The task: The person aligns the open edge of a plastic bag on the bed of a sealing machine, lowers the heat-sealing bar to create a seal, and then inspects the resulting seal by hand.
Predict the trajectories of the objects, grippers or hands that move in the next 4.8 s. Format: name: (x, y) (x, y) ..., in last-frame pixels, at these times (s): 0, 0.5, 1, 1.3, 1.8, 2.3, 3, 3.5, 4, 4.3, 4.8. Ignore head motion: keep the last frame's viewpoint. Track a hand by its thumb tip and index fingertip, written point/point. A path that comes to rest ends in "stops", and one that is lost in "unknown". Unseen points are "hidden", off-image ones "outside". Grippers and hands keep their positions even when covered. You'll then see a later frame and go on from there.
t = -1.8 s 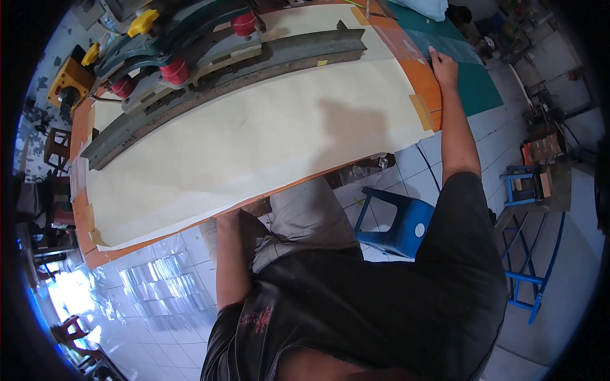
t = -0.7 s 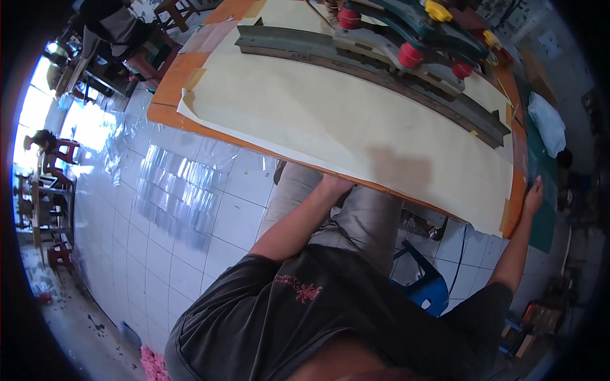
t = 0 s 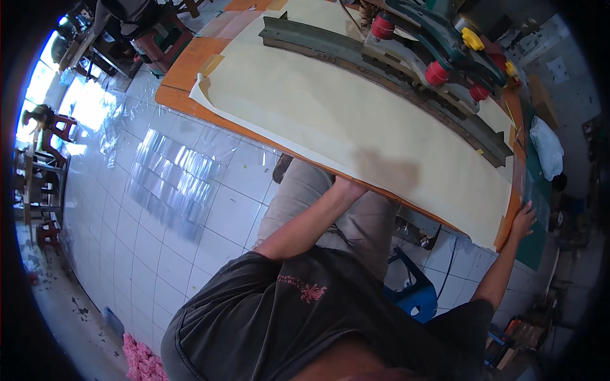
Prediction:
right hand: (528, 200)/(536, 206) (530, 201)/(537, 209) (530, 201)/(536, 211) (530, 201)/(537, 210) (530, 202)/(537, 211) (515, 190)/(519, 180) (509, 179)/(509, 167) (511, 175)/(510, 164) (509, 176)/(509, 164) (514, 177)/(517, 166) (513, 179)/(517, 168)

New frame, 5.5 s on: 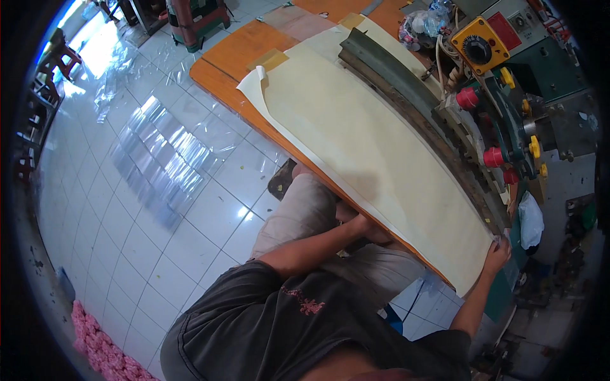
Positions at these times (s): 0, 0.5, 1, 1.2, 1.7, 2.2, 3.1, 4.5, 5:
long clear plastic bag: (434, 148) (430, 142) (427, 140) (426, 141) (418, 143) (416, 142) (419, 145) (427, 161) (430, 161)
left hand: (388, 202)/(403, 207) (381, 199)/(392, 196) (385, 210)/(392, 200) (379, 199)/(393, 195) (376, 187)/(395, 191) (373, 181)/(398, 189) (375, 190)/(395, 191) (412, 205)/(413, 212) (414, 204)/(415, 211)
right hand: (498, 239)/(505, 232) (500, 242)/(503, 236) (499, 239)/(504, 234) (498, 239)/(503, 234) (500, 243)/(505, 238) (500, 240)/(505, 232) (503, 248)/(507, 239) (480, 231)/(484, 227) (450, 196)/(453, 189)

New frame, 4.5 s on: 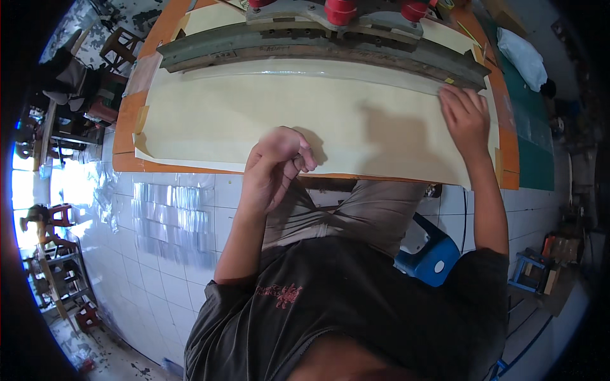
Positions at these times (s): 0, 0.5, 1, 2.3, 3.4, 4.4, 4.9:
long clear plastic bag: (319, 72) (314, 71) (312, 97) (336, 101) (359, 110) (351, 109) (377, 112)
left hand: (286, 139)/(300, 143) (287, 137)/(301, 140) (301, 113)/(328, 109) (346, 110)/(360, 103) (159, 119)/(162, 96) (323, 170)/(344, 157) (387, 111)/(403, 100)
right hand: (447, 98)/(447, 91) (371, 86)/(365, 77) (371, 121)/(365, 110) (363, 135)/(354, 132) (471, 139)/(464, 127) (441, 136)/(432, 118) (453, 140)/(443, 126)

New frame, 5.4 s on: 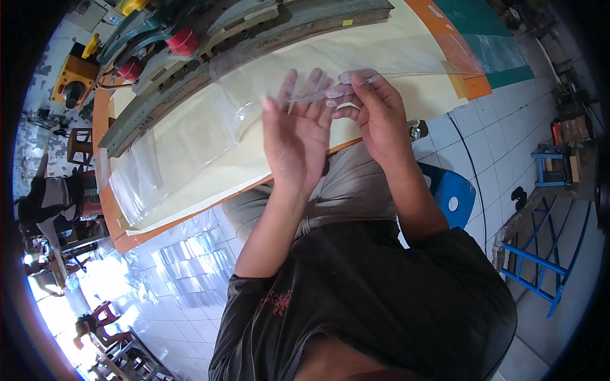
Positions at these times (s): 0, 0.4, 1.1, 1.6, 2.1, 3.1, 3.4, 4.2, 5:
long clear plastic bag: (267, 95) (277, 88) (254, 88) (268, 114) (260, 120) (281, 108) (285, 104) (281, 89) (253, 90)
left hand: (255, 98)/(295, 70) (312, 73)/(334, 71) (310, 74)/(328, 66) (304, 134)/(325, 138) (305, 133)/(323, 133) (309, 210)/(311, 219) (317, 210)/(319, 219) (285, 183)/(328, 148) (221, 136)/(226, 109)
right hand: (361, 76)/(346, 77) (359, 81)/(347, 86) (355, 74)/(352, 48) (364, 39)/(362, 30) (343, 71)/(311, 42) (369, 22)/(354, 8) (372, 14)/(365, 4) (364, 9)/outside (390, 32)/(377, 11)

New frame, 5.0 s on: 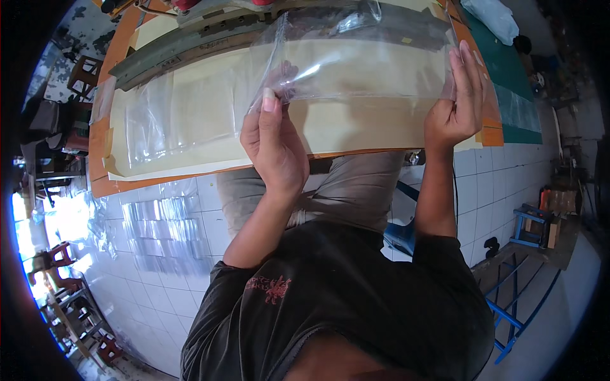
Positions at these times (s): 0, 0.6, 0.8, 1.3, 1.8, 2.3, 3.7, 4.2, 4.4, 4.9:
long clear plastic bag: (319, 67) (305, 72) (303, 72) (321, 74) (304, 70) (287, 75) (245, 101) (249, 103) stops
left hand: (267, 99)/(280, 74) (243, 108)/(263, 100) (236, 113)/(253, 106) (219, 115)/(242, 112) (181, 115)/(196, 94) (171, 124)/(180, 99) (179, 137)/(190, 135) (187, 136)/(198, 129) (212, 128)/(221, 124) (261, 124)/(272, 115)
right hand: (456, 69)/(456, 48) (450, 76)/(448, 52) (442, 76)/(442, 55) (423, 79)/(429, 62) (421, 77)/(417, 62) (414, 76)/(422, 81) (423, 79)/(431, 95) (417, 80)/(425, 84) (400, 86)/(405, 63) (313, 133)/(301, 91)

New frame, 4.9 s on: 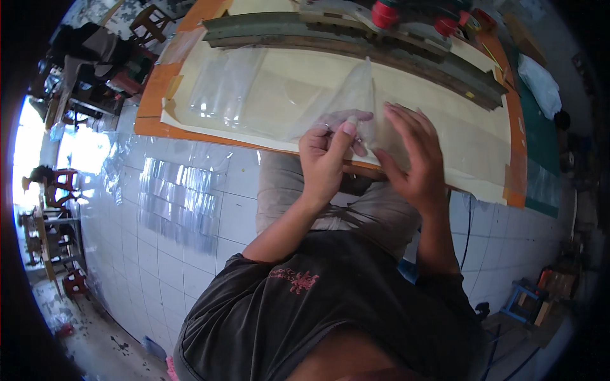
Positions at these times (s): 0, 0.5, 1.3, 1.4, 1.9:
left hand: (347, 123)/(356, 120) (347, 125)/(354, 129) (358, 122)/(365, 142) (358, 122)/(366, 143) (353, 121)/(361, 140)
right hand: (385, 146)/(391, 108) (371, 138)/(377, 108) (373, 135)/(374, 114) (374, 134)/(374, 114) (375, 131)/(371, 118)

